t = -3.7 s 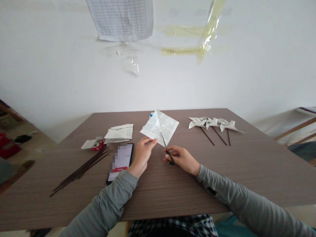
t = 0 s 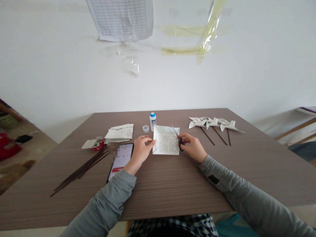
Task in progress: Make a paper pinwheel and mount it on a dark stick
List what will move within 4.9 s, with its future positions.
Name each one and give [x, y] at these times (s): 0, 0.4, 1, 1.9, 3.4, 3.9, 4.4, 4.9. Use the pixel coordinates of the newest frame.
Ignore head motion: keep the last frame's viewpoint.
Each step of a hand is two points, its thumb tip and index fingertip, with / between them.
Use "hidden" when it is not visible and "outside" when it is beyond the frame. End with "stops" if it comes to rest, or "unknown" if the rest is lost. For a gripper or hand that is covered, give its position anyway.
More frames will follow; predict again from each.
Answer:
square of printed paper: [166, 140] [169, 135] [167, 138] [165, 133] [160, 130] [151, 125] stops
black-handled scissors: [178, 138] [181, 135] [180, 137] [181, 135] [180, 143] [172, 152] [169, 153] [168, 153]
left hand: [154, 141]/[154, 143] [158, 142]/[156, 144] [156, 142]/[157, 142] [162, 147]/[160, 149] [160, 143]/[160, 145] [155, 137]/[153, 140] stops
right hand: [180, 146]/[177, 140] [178, 142]/[180, 136] [178, 143]/[179, 138] [175, 140]/[179, 135] [173, 143]/[176, 148] [165, 155]/[167, 155] [162, 158]/[163, 157] [162, 158]/[163, 157]

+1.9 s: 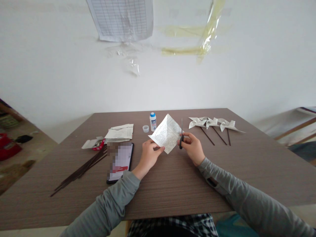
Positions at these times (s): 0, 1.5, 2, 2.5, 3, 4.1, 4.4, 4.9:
square of printed paper: [166, 134] [161, 131] [152, 126] stops
black-handled scissors: [182, 136] [181, 144] [173, 152] [170, 154] stops
left hand: [163, 147]/[161, 150] [161, 144]/[161, 145] [156, 138]/[154, 140] stops
right hand: [176, 141]/[179, 136] [175, 144]/[177, 149] [167, 155]/[168, 156] [163, 159]/[164, 158] stops

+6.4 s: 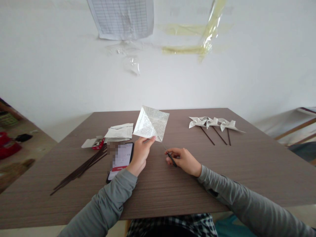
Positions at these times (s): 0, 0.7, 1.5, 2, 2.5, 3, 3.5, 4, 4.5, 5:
square of printed paper: [152, 123] [153, 124] [153, 124] [155, 125] [157, 126] stops
left hand: [157, 136]/[155, 137] [158, 137]/[156, 138] [158, 137]/[156, 138] [159, 138]/[158, 139] [160, 139]/[159, 140] [160, 139]/[159, 140] [161, 140]/[160, 141] stops

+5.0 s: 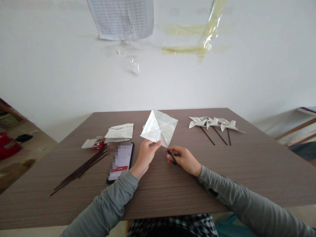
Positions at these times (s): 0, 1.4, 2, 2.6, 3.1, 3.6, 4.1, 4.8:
square of printed paper: [159, 128] [160, 128] [160, 129] [156, 132] [168, 140] [168, 140] [168, 134] [167, 132]
black-handled scissors: [168, 151] [169, 150] [169, 150] [177, 150] [182, 135] [181, 139] stops
left hand: [163, 141]/[162, 142] [163, 141]/[162, 143] [161, 141]/[162, 141] [157, 141]/[158, 140] [158, 150]/[160, 150] [157, 147]/[157, 150] [158, 140]/[156, 144] [161, 144]/[162, 144]
right hand: [161, 157]/[164, 155] [161, 156]/[165, 154] [161, 157]/[165, 154] [169, 152]/[170, 151] [179, 141]/[179, 135] [179, 143]/[179, 138] [177, 142]/[179, 137] [175, 141]/[179, 137]

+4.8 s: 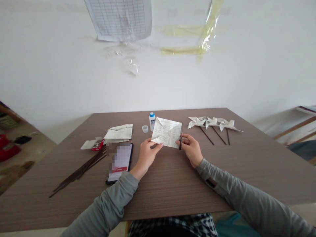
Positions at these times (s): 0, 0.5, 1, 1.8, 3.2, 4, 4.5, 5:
square of printed paper: [167, 132] [167, 136] [165, 133] [152, 125] stops
black-handled scissors: [181, 140] [181, 140] [180, 139] [176, 146] [168, 152] stops
left hand: [161, 144]/[161, 145] [157, 141]/[158, 142] [162, 145]/[162, 147] [154, 138]/[152, 141] [155, 137]/[153, 141] stops
right hand: [174, 141]/[179, 137] [174, 141]/[180, 137] [172, 141]/[178, 138] [169, 146]/[169, 146] [164, 157]/[162, 154] stops

